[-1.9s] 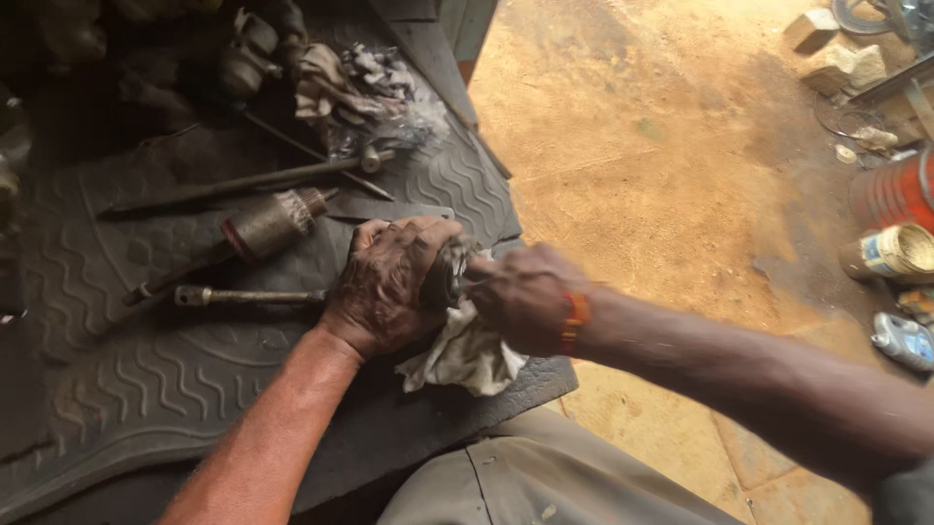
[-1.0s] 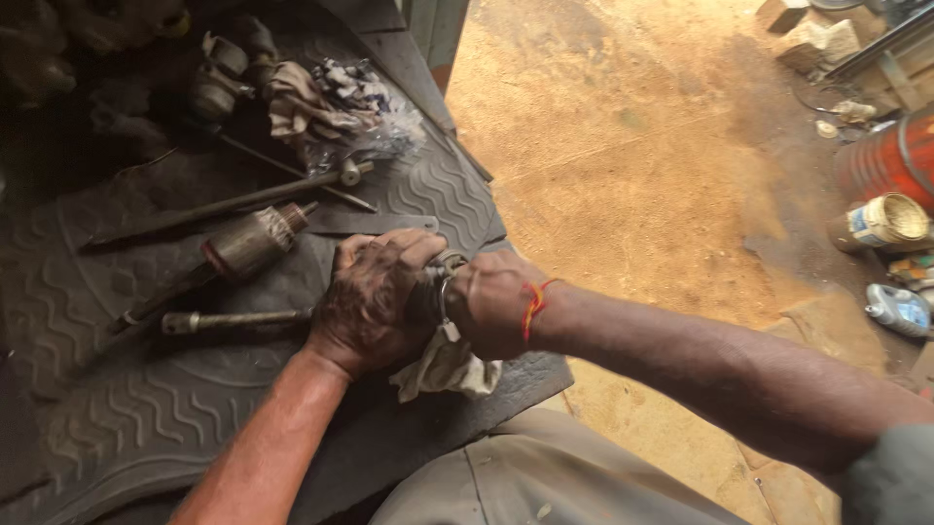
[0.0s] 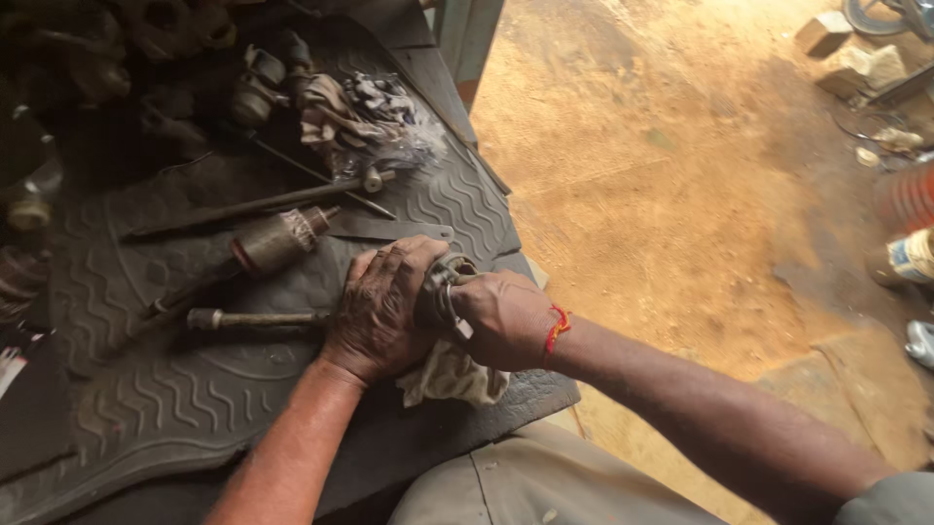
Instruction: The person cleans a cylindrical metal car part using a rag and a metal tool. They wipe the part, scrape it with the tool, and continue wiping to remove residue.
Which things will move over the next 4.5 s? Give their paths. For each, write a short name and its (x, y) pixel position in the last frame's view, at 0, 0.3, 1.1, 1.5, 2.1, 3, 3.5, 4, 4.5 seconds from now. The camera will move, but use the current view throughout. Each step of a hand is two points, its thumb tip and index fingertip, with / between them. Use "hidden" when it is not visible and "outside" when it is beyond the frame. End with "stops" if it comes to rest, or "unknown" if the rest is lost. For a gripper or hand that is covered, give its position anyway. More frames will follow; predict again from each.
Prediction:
cylindrical metal motor housing: (441, 292) (415, 300) (422, 279) (433, 270) (431, 275) (432, 282) (434, 260) (444, 268) (446, 276)
tubular socket wrench: (260, 318) (276, 330) (257, 179) (268, 170) (243, 168) (27, 398) (142, 395) stops
long sliding T-handle wrench: (255, 206) (255, 206) (255, 206) (289, 185) (241, 186) (150, 256) (47, 336) stops
motor armature with shaft: (271, 244) (271, 244) (271, 244) (271, 244) (269, 253) (248, 210) (207, 153) stops
flat metal blade: (379, 229) (379, 229) (379, 229) (375, 201) (247, 239) (83, 287) (91, 303) stops
left hand: (448, 304)/(436, 243) (318, 359)/(306, 306) (258, 209)/(242, 195) (262, 215)/(257, 185) (246, 216)/(223, 197) (62, 439)/(20, 454) (320, 359)/(263, 281) (430, 309)/(453, 232) (413, 296)/(457, 240)
right hand: (465, 334)/(457, 323) (450, 328)/(453, 315) (452, 338)/(442, 314) (435, 316)/(432, 295) (433, 318)/(433, 301) (433, 325)/(442, 311) (428, 294)/(418, 279) (446, 328)/(429, 295) (476, 332)/(461, 311)

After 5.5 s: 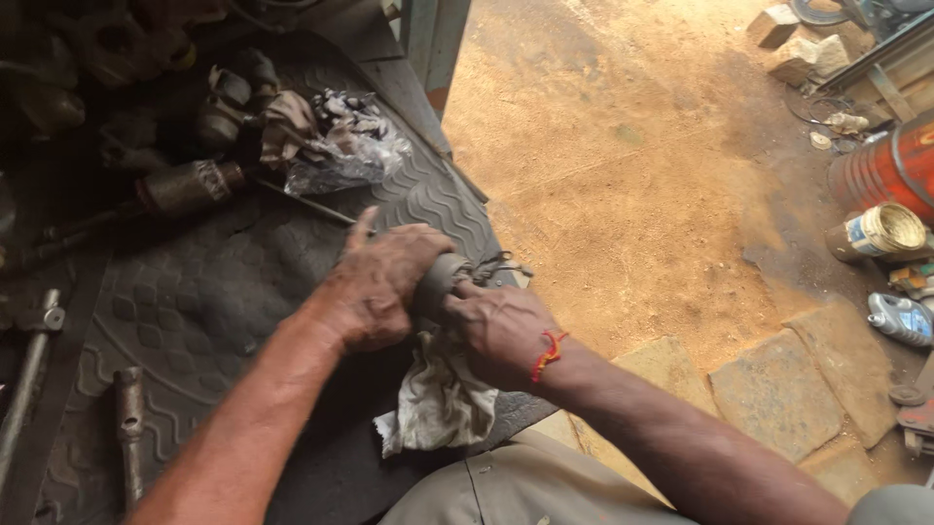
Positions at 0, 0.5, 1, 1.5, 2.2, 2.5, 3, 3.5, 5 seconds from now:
cylindrical metal motor housing: (441, 286) (376, 270) (350, 257) (376, 255) (382, 251) (372, 243) (375, 266) (374, 257) (379, 245)
stained white rag: (438, 397) (488, 336) (470, 330) (437, 377) (439, 377) (432, 373) (434, 388) (439, 382) (428, 380)
left hand: (409, 311)/(456, 242) (419, 318)/(360, 218) (300, 252)/(373, 239) (356, 252)/(398, 246) (340, 241)/(360, 228) (334, 229)/(380, 221) (351, 249)/(384, 237) (350, 246)/(378, 235) (350, 234)/(387, 225)
right hand: (453, 332)/(452, 326) (617, 312)/(577, 293) (551, 242)/(494, 239) (422, 334)/(412, 330) (440, 354)/(400, 314) (408, 343)/(389, 304) (429, 334)/(414, 321) (439, 328)/(422, 321) (422, 321)/(420, 314)

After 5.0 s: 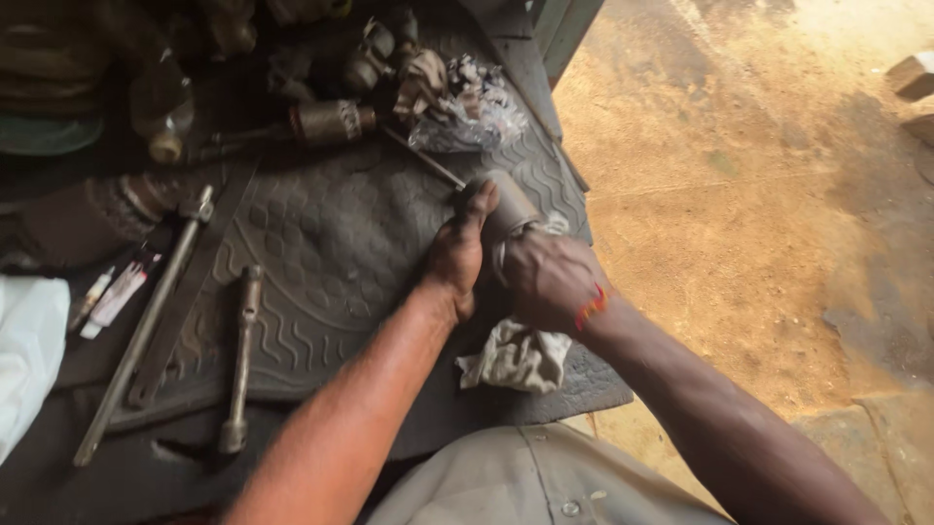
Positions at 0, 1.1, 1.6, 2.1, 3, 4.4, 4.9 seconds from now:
cylindrical metal motor housing: (501, 209) (493, 194) (477, 168) (476, 202) stops
stained white rag: (515, 343) (584, 317) (577, 300) (596, 294) (598, 256) (647, 310) (577, 296)
left hand: (480, 192)/(503, 194) (454, 173)/(500, 183) (510, 200)/(471, 145) (547, 312)/(517, 261) (581, 177)/(592, 196) (473, 160)/(560, 132) (510, 162)/(565, 144)
right hand: (522, 287)/(520, 281) (689, 299)/(648, 290) (661, 258)/(608, 252) (706, 238)/(632, 217) (679, 219)/(651, 237) (642, 351)/(633, 327) (576, 237)/(576, 219)

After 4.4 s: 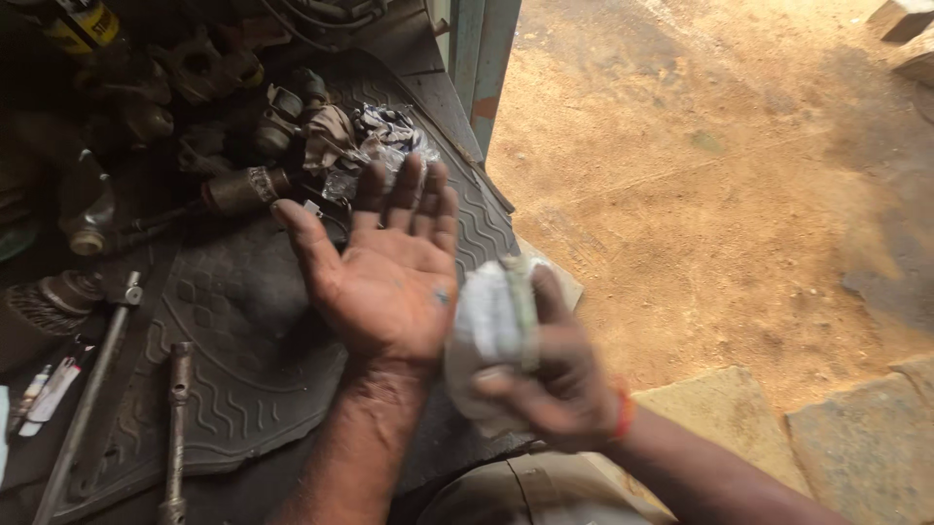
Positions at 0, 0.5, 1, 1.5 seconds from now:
stained white rag: (493, 335) (445, 325) (464, 268) (435, 293)
left hand: (281, 215)/(389, 169) (324, 211)/(422, 174) (212, 255)/(301, 142) (415, 305)/(406, 170)
right hand: (487, 379)/(482, 355) (436, 266)/(436, 248) (498, 198)/(458, 203) (429, 295)/(398, 280)

